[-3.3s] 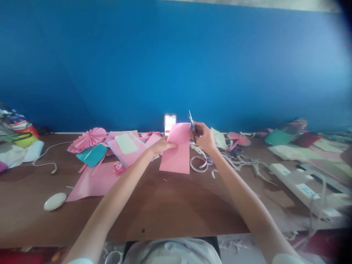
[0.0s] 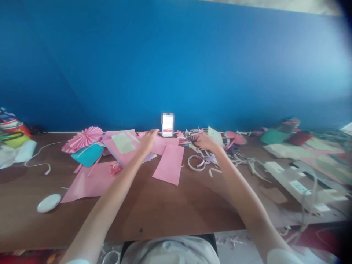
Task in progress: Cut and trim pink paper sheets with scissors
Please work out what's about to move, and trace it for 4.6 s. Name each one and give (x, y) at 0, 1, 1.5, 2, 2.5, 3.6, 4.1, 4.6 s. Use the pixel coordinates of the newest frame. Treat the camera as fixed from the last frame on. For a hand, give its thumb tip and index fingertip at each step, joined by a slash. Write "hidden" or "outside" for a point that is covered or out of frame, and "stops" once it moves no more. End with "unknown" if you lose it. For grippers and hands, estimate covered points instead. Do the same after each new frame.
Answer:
pink paper sheet with cream borders: (169, 164) (167, 161) (156, 148) (168, 161) (180, 156) (180, 165) stops
left hand: (155, 137)/(159, 133) (169, 144)/(168, 143) (165, 136)/(164, 137) unknown

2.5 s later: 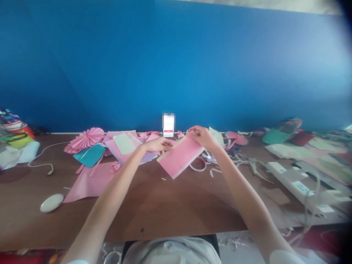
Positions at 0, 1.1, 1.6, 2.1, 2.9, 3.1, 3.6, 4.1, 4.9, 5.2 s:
pink paper sheet with cream borders: (180, 156) (181, 165) (181, 165) (180, 165) (177, 163) (179, 164) (171, 161) stops
cream paper piece: (124, 144) (124, 144) hidden hidden (173, 130) (176, 135) (175, 133) (177, 130) (178, 131) (182, 124)
left hand: (175, 148)/(173, 151) (157, 149)/(155, 146) unknown
right hand: (188, 134)/(188, 133) (192, 147)/(190, 145) (192, 147)/(192, 146) (192, 147)/(190, 145) (185, 143)/(181, 127) (187, 142)/(181, 127) (186, 141)/(185, 141) (189, 139)/(186, 138) (186, 139)/(187, 140) (191, 130)/(185, 126)

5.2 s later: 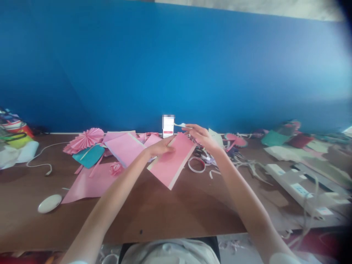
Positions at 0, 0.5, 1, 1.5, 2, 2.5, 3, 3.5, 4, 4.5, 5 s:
pink paper sheet with cream borders: (173, 161) (173, 164) (169, 161) (167, 167) stops
scissors: hidden hidden hidden hidden hidden hidden hidden (195, 139) (191, 139) (184, 140) (182, 143)
cream paper piece: (182, 126) (188, 126) (187, 125) (186, 132) (184, 139) (175, 137) (169, 125) (163, 123) (163, 123) (156, 118) (161, 121)
left hand: (178, 150)/(182, 138) (179, 146)/(181, 140) (174, 143)/(175, 145) (167, 141)/(166, 143) (161, 135)/(162, 132) (176, 140)/(177, 131) (170, 137)/(170, 123) (164, 137)/(165, 121) (164, 138)/(164, 120) (165, 132)/(156, 114) (163, 136)/(161, 117)
right hand: (191, 131)/(185, 127) (193, 127)/(190, 126) (192, 131)/(191, 127) (190, 134)/(189, 129) (186, 137)/(185, 131) (187, 136)/(184, 131) (198, 152)/(193, 149) (197, 142)/(191, 137) (190, 143)/(188, 141) (183, 143)/(180, 144) (184, 148)/(180, 147)

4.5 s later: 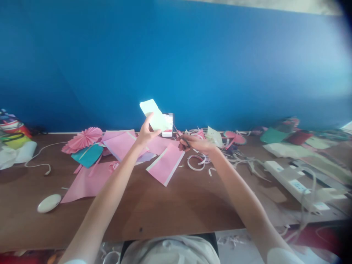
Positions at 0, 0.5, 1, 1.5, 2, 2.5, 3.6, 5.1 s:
scissors: (182, 138) (180, 141) (178, 146) (177, 148) (177, 147) (177, 148) (181, 150) (188, 138)
cream paper piece: (154, 117) (159, 120) (165, 127) (167, 129) (168, 129) (168, 130) (172, 131) (165, 124)
left hand: (163, 130)/(154, 112) (161, 135)/(159, 115) (162, 144)/(167, 124) (164, 148)/(170, 127) (163, 148)/(170, 127) (163, 148)/(170, 127) (166, 149)/(171, 128) (158, 146)/(163, 127)
right hand: (181, 141)/(178, 142) (182, 146)/(178, 146) (187, 153)/(181, 151) (186, 155)/(179, 153) (185, 154)/(179, 153) (185, 154)/(180, 153) (188, 156)/(179, 153) (190, 152)/(186, 148)

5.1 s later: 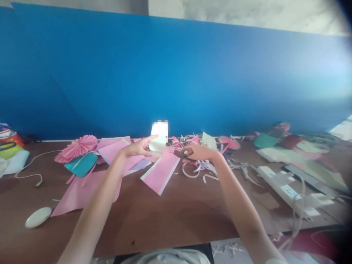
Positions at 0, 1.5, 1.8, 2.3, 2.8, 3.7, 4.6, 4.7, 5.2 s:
pink paper sheet with cream borders: (161, 172) (161, 172) (161, 172) (161, 172) (161, 173) (152, 158) (155, 164) stops
scissors: (180, 151) (191, 152) (186, 158) stops
narrow cream paper strip: hidden (160, 140) (161, 141) (172, 147) (174, 149) (172, 146) (171, 147) stops
left hand: (153, 155)/(159, 136) (158, 143)/(157, 146) (159, 143)/(159, 142) (169, 149)/(166, 150) (166, 158)/(161, 155) (160, 143)/(158, 147) (167, 151)/(165, 153) stops
right hand: (185, 161)/(181, 157) (195, 148)/(193, 145) (192, 143)/(191, 145) (175, 144)/(177, 147) (179, 147)/(179, 148) (179, 144)/(178, 145) (178, 146)/(179, 148) stops

